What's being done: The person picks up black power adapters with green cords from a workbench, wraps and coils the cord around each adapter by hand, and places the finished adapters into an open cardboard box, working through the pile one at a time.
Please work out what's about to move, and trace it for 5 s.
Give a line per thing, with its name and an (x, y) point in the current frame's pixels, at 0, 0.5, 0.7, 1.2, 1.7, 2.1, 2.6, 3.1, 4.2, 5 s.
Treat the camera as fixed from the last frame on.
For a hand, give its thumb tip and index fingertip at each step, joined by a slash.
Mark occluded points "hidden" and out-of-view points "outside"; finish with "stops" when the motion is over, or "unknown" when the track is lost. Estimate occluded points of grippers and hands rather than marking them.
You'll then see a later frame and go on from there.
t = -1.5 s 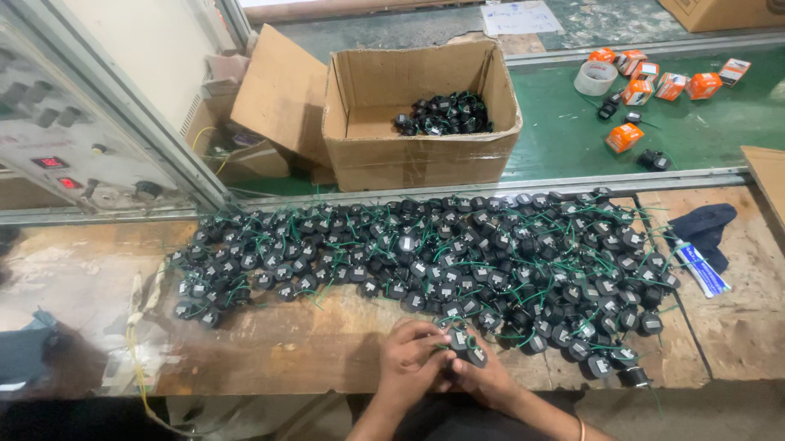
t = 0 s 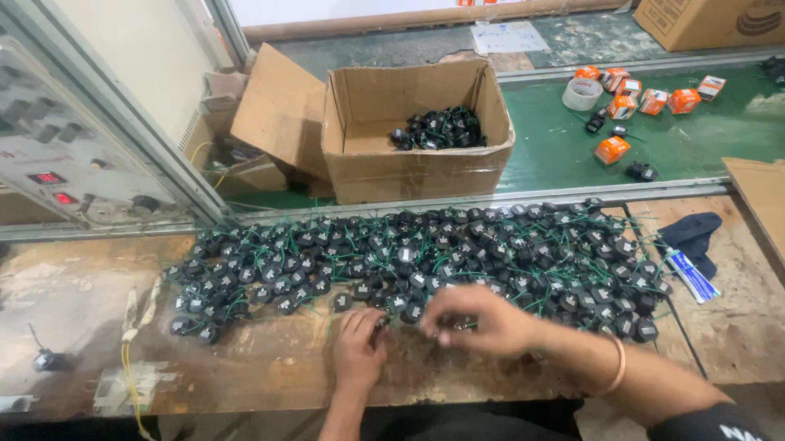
black adapter with green cord: (378, 326) (362, 345) (329, 370) (440, 367) (438, 378) (449, 386) (447, 379) (451, 386) hidden hidden
black adapter with green cord: (342, 301) (342, 301) (342, 301) (342, 301) (342, 301) (342, 301) (387, 337) (434, 375) hidden hidden
black adapter with green cord: hidden (374, 322) (374, 322) (374, 322) (374, 322) (374, 322) (374, 322) (374, 322) (440, 355) (440, 363)
left hand: (388, 329)/(383, 313) (365, 346)/(356, 325) (344, 359)/(333, 341) (433, 372)/(431, 365) (331, 338)/(304, 331) (346, 313)/(341, 301) (322, 289)/(324, 288) (428, 363)/(426, 362) (438, 370)/(421, 364) (437, 352)/(436, 341)
right hand: (451, 341)/(438, 329) (443, 378)/(433, 356) (439, 377)/(430, 348) (436, 383)/(431, 349) (433, 396)/(424, 369) (438, 394)/(426, 380) (440, 391)/(427, 373) (431, 399)/(425, 366) (441, 381)/(432, 344) (442, 382)/(433, 351)

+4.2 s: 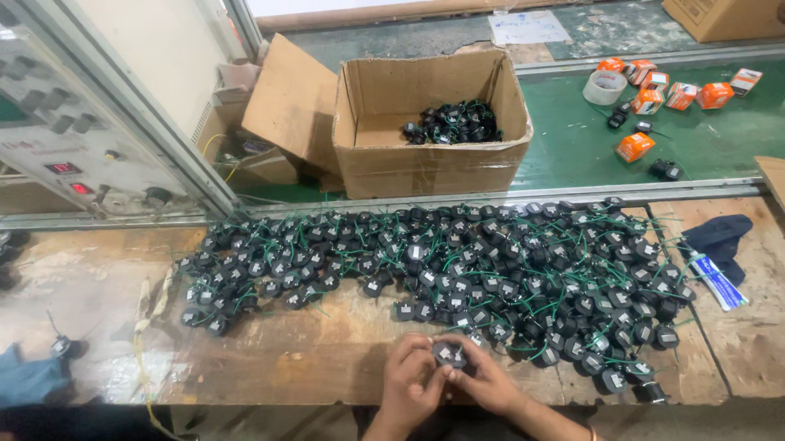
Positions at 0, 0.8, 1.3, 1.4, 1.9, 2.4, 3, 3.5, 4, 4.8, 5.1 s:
black adapter with green cord: (449, 355) (448, 363) (442, 372) (439, 387) (461, 399) (463, 393) (468, 389) (459, 397) (480, 226) hidden hidden
black adapter with green cord: hidden hidden hidden hidden hidden (348, 325) (442, 384) (436, 390) (458, 220) hidden hidden
black adapter with green cord: hidden hidden hidden hidden hidden hidden (323, 307) (323, 307) (323, 307) (439, 367) (449, 368)
left hand: (447, 369)/(430, 363) (446, 351)/(445, 339) (450, 366)/(428, 364) (431, 359)/(411, 353) (339, 302)/(336, 278) (325, 318)/(317, 305) (432, 362)/(436, 355) (442, 387)/(422, 376) (326, 319)/(305, 306) (436, 352)/(431, 344) (443, 379)/(435, 366)
right hand: (449, 380)/(441, 342) (450, 381)/(442, 349) (444, 394)/(442, 362) (443, 404)/(439, 373) (437, 429)/(444, 412) (436, 417)/(437, 400) (442, 406)/(446, 366) (437, 414)/(434, 382) (451, 240)/(455, 217) (437, 397)/(424, 343) (447, 387)/(441, 354)

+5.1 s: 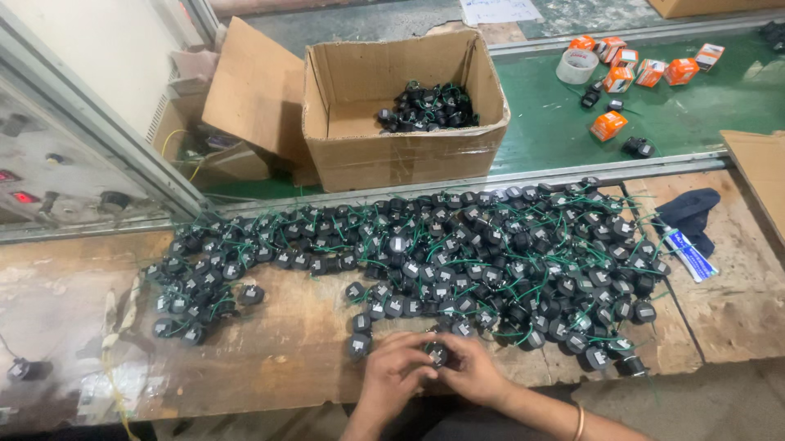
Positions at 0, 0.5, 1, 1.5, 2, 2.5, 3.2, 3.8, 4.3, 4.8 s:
black adapter with green cord: (437, 355) (438, 375) (443, 379) (455, 372) hidden hidden hidden hidden hidden hidden
black adapter with green cord: (358, 347) (356, 345) (320, 356) (440, 370) (434, 377) (439, 380) hidden hidden hidden hidden
black adapter with green cord: (362, 323) (362, 323) (362, 323) (362, 323) (362, 323) (361, 333) (445, 363) (435, 369) (462, 368) (456, 383)
left hand: (432, 367)/(423, 355) (351, 347)/(341, 320) (335, 348)/(324, 334) (436, 368)/(440, 355) (424, 373)/(415, 371) (369, 340)/(361, 322) (435, 358)/(440, 345) (427, 365)/(418, 355) (358, 322)/(338, 300) (356, 303)/(350, 293)
right hand: (436, 373)/(429, 342) (423, 384)/(419, 363) (429, 399)/(414, 371) (436, 385)/(427, 354) (426, 394)/(427, 367) (427, 392)/(413, 372) (434, 383)/(431, 340) (423, 384)/(427, 354) (437, 388)/(447, 361) (430, 406)/(443, 388)

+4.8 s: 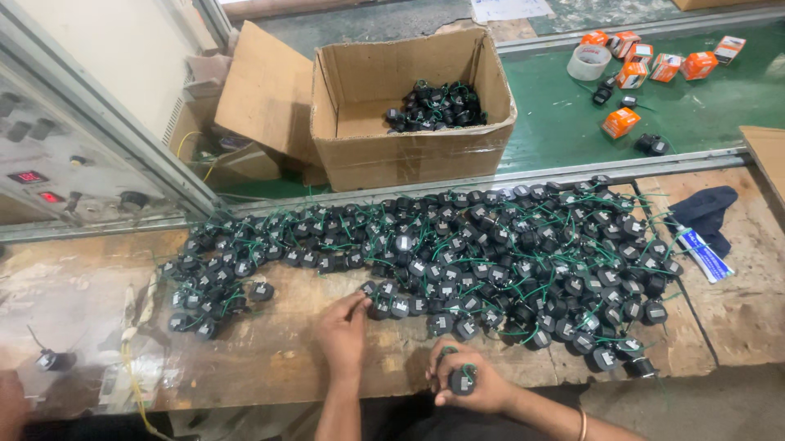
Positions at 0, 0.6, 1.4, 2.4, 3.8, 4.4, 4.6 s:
black adapter with green cord: (462, 381) (479, 365) (465, 380) (479, 355) (496, 253) hidden hidden
black adapter with green cord: (368, 289) (368, 289) (368, 289) (340, 326) (474, 242) hidden hidden
black adapter with green cord: (379, 309) (377, 304) (440, 376) (458, 350) (457, 255) hidden hidden
black adapter with green cord: hidden hidden hidden (396, 306) (396, 306) (376, 302) (390, 326)
left hand: (365, 300)/(359, 291) (382, 297)/(377, 291) (430, 358)/(412, 354) (332, 332)/(325, 320) (362, 301)/(346, 277) (361, 303)/(358, 290) (378, 320)/(354, 300)
right hand: (437, 404)/(450, 386) (453, 372)/(444, 329) (438, 391)/(435, 365) (460, 369)/(448, 341) (463, 273)/(463, 240) (460, 335)/(441, 316) (456, 388)/(435, 337)

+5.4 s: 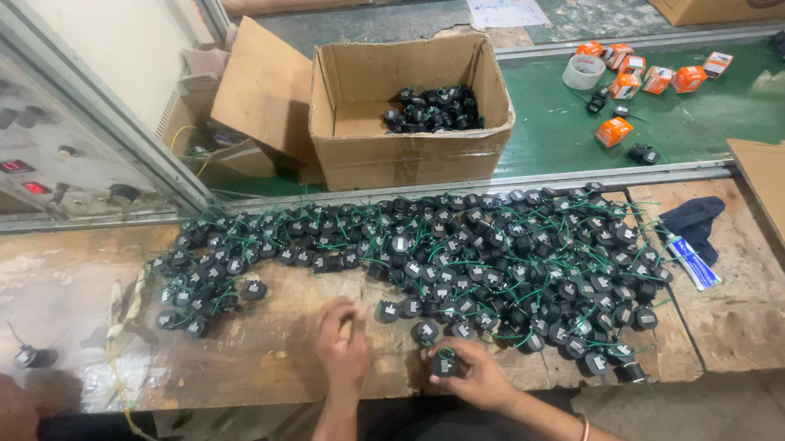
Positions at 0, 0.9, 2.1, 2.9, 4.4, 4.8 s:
black adapter with green cord: (388, 311) (438, 366) (448, 375) hidden hidden hidden
black adapter with green cord: (426, 332) (426, 332) (426, 332) (448, 367) hidden hidden
left hand: (373, 317)/(363, 311) (434, 341)/(435, 333) (414, 339)/(401, 305) (438, 352)/(439, 345) (338, 305)/(309, 291) (312, 329)/(312, 313)
right hand: (434, 379)/(429, 352) (438, 388)/(428, 342) (434, 381)/(428, 379) (431, 387)/(430, 355) (446, 104)/(450, 83) (446, 401)/(434, 392)

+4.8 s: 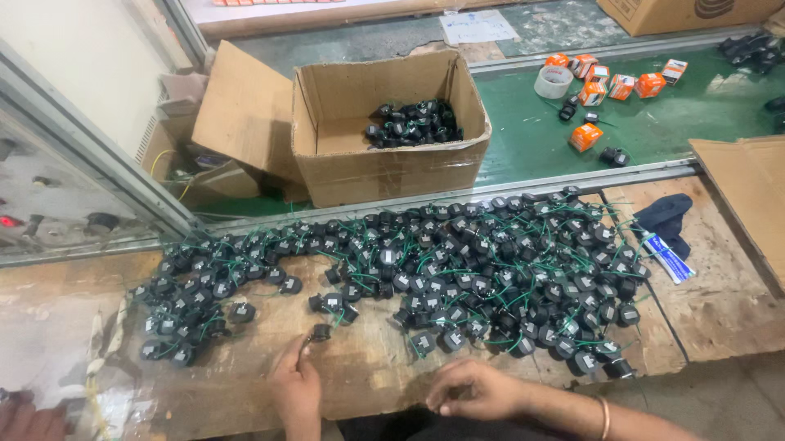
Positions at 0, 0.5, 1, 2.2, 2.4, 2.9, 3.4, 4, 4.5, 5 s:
black adapter with green cord: (321, 332) (420, 369) (425, 364) hidden hidden hidden hidden hidden hidden hidden
yellow test leads with white clips: (94, 366) (94, 366) (94, 366) (94, 366) (94, 366) (94, 366) (94, 366) (94, 366) (219, 312) (18, 390)
left hand: (303, 348)/(303, 332) (404, 356)/(401, 347) (420, 367)/(410, 359) (352, 300)/(329, 274) (367, 300)/(352, 280) (173, 290)/(129, 291) (260, 280)/(234, 245) (286, 304)/(258, 293) (223, 319)/(214, 321) (25, 387)/outside
right hand: (443, 412)/(431, 404) (416, 391)/(406, 338) (417, 380)/(412, 363) (398, 419)/(381, 419) (390, 420)/(374, 416) (395, 417)/(387, 417) (400, 416)/(394, 417) (404, 413)/(398, 415) stops

